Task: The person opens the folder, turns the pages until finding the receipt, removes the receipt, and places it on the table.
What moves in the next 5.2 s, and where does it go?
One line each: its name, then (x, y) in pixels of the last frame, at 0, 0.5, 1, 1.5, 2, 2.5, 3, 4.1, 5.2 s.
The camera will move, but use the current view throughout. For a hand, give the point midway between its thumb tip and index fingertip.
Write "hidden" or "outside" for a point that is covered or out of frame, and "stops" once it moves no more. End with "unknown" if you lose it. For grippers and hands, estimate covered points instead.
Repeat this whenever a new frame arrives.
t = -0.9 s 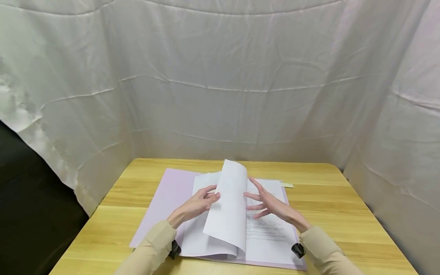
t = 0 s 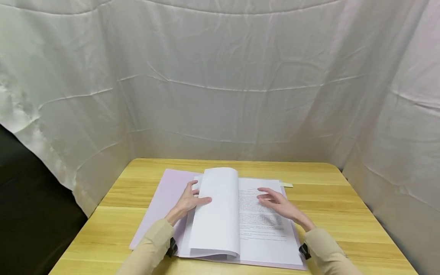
white printed page: (216, 211) (213, 212) (210, 214) stops
left hand: (205, 190) (202, 193) (201, 195) (204, 198) (208, 201) (216, 205) (215, 205) unknown
right hand: (260, 195) (264, 200) (266, 202) (269, 195) (271, 183) (273, 183) (274, 181) (273, 182) (269, 187)

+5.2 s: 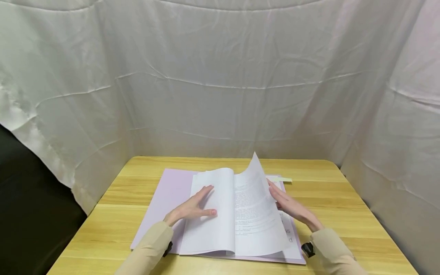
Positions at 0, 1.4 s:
white printed page: (256, 209) (230, 204)
left hand: (216, 198) (219, 187)
right hand: (268, 184) (251, 187)

